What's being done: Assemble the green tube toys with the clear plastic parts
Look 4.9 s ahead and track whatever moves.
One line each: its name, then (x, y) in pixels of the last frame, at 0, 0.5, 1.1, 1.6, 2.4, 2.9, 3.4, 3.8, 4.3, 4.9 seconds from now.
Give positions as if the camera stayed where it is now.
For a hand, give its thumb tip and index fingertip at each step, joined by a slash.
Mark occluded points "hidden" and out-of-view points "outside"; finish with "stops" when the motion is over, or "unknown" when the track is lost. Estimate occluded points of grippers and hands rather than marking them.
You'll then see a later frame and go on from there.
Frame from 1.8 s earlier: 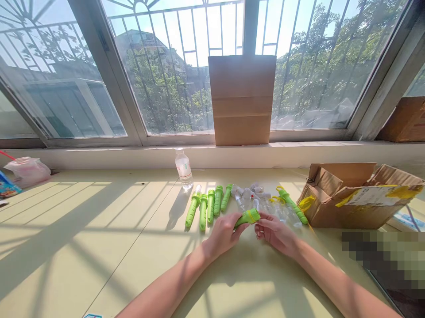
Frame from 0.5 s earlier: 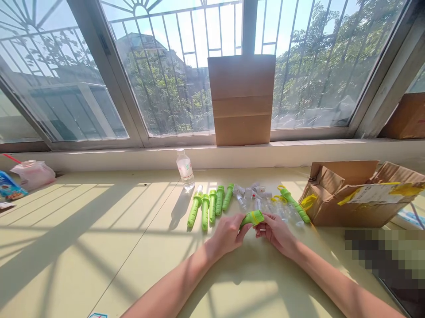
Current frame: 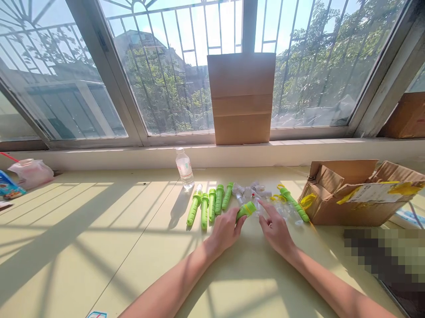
clear plastic tube cover: (258, 215) (257, 216) (253, 224) (259, 218) (261, 216) (257, 220) (256, 221) (256, 217) (250, 222) (250, 222)
right hand: (259, 216)/(256, 201) (261, 219)/(254, 205) (251, 226)/(248, 221) (259, 223)/(258, 214) (258, 218)/(256, 211) (254, 221)/(252, 212) (253, 221)/(252, 212) (255, 218)/(257, 218) (257, 215)/(255, 210) (263, 207)/(259, 199)

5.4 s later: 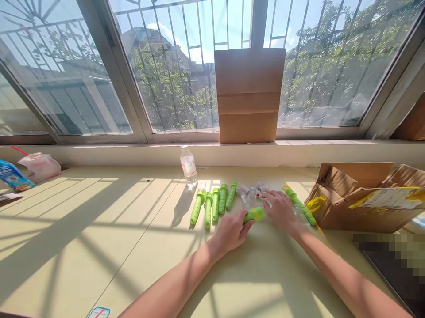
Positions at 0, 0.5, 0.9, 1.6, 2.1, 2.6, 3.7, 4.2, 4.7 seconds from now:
small translucent insert with red tip: (260, 198) (261, 196) (262, 195) (264, 190) (276, 199) (269, 210) (264, 211) (262, 208) (264, 203)
right hand: (266, 200)/(259, 198) (265, 198)/(259, 198) (262, 199)/(258, 202) (268, 193)/(263, 188) (284, 195)/(280, 197) (272, 204)/(268, 207) (267, 207)/(263, 207) (266, 206)/(264, 201) (271, 205)/(264, 197)

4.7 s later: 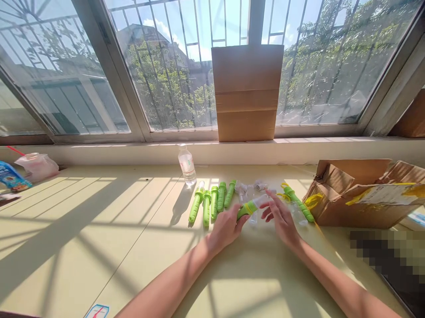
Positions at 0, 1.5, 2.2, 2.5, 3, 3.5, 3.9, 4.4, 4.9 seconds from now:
clear plastic tube cover: (254, 218) (277, 206) (268, 210) stops
small translucent insert with red tip: (261, 201) (264, 208) (262, 211) (263, 212) hidden hidden hidden hidden hidden
right hand: (269, 203)/(262, 195) (294, 193)/(284, 198) (267, 205)/(264, 199) (271, 203)/(263, 199) (268, 203)/(265, 208) (270, 202)/(268, 215) (270, 202)/(265, 215) (267, 202)/(268, 214) (271, 204)/(262, 203)

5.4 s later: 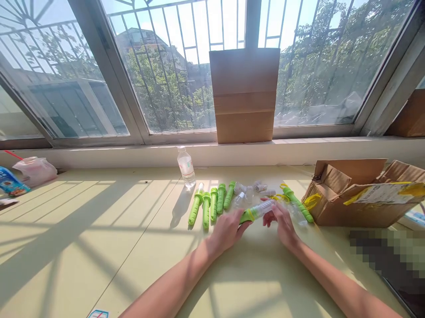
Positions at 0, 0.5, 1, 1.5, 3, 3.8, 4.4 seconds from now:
green ribbed tube toy: (244, 217) (244, 217) (243, 220) (242, 220) (231, 233) (247, 224) (246, 233)
clear plastic tube cover: (264, 208) (266, 210) (265, 213) (265, 214) (256, 222) (266, 222) (265, 223)
left hand: (249, 222)/(245, 217) (250, 223)/(246, 218) (250, 225)/(245, 220) (251, 226)/(246, 223) (250, 230)/(245, 232) (249, 229)/(247, 227) (245, 242)/(241, 243)
right hand: (271, 204)/(261, 204) (264, 205)/(266, 210) (263, 211)/(263, 206) (261, 208)/(262, 211) (263, 222)/(254, 218) (271, 219)/(267, 220) (268, 214)/(266, 219)

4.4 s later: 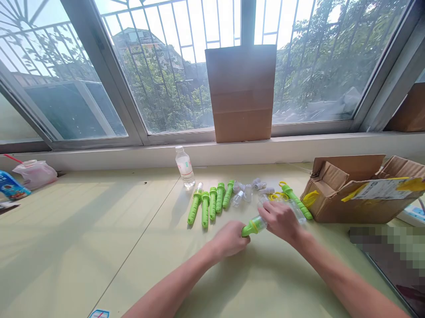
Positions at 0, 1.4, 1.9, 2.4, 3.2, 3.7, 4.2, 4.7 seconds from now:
green ribbed tube toy: (245, 231) (243, 227) (246, 233) (243, 226) (243, 213) (186, 195) (187, 200) (187, 205)
clear plastic tube cover: (264, 222) (264, 220) (266, 220) (265, 219) (263, 210) (192, 180) (189, 187) (189, 187)
left hand: (244, 241)/(240, 242) (241, 237)/(239, 239) (248, 247)/(241, 244) (236, 229)/(236, 229) (244, 218)/(239, 212) (189, 196)/(185, 200) (189, 198)/(186, 203) (195, 190)/(190, 194)
right hand: (267, 212)/(265, 218) (268, 215)/(266, 220) (267, 208)/(267, 214) (272, 219)/(267, 219) (264, 210)/(257, 200) (261, 210)/(256, 197) (261, 210)/(254, 203) (261, 209)/(256, 209)

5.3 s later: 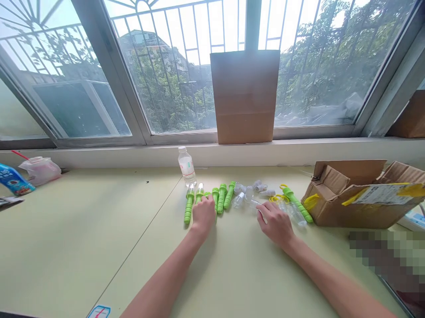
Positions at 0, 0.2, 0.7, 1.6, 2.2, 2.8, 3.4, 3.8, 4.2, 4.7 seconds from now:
green ribbed tube toy: (207, 208) (207, 208) (212, 198) (242, 211) (245, 215) stops
yellow plastic ring: (274, 199) (274, 199) (274, 199) (274, 199) (274, 198) (272, 197) (262, 207) stops
left hand: (207, 205)/(209, 203) (205, 207)/(208, 204) (213, 199)/(211, 194) (239, 216)/(243, 205) (240, 221)/(244, 209) stops
right hand: (261, 211)/(257, 212) (261, 210)/(257, 212) (261, 211)/(257, 212) (264, 206)/(261, 205) (267, 202)/(268, 206) (265, 204)/(266, 206) (262, 209)/(256, 206) stops

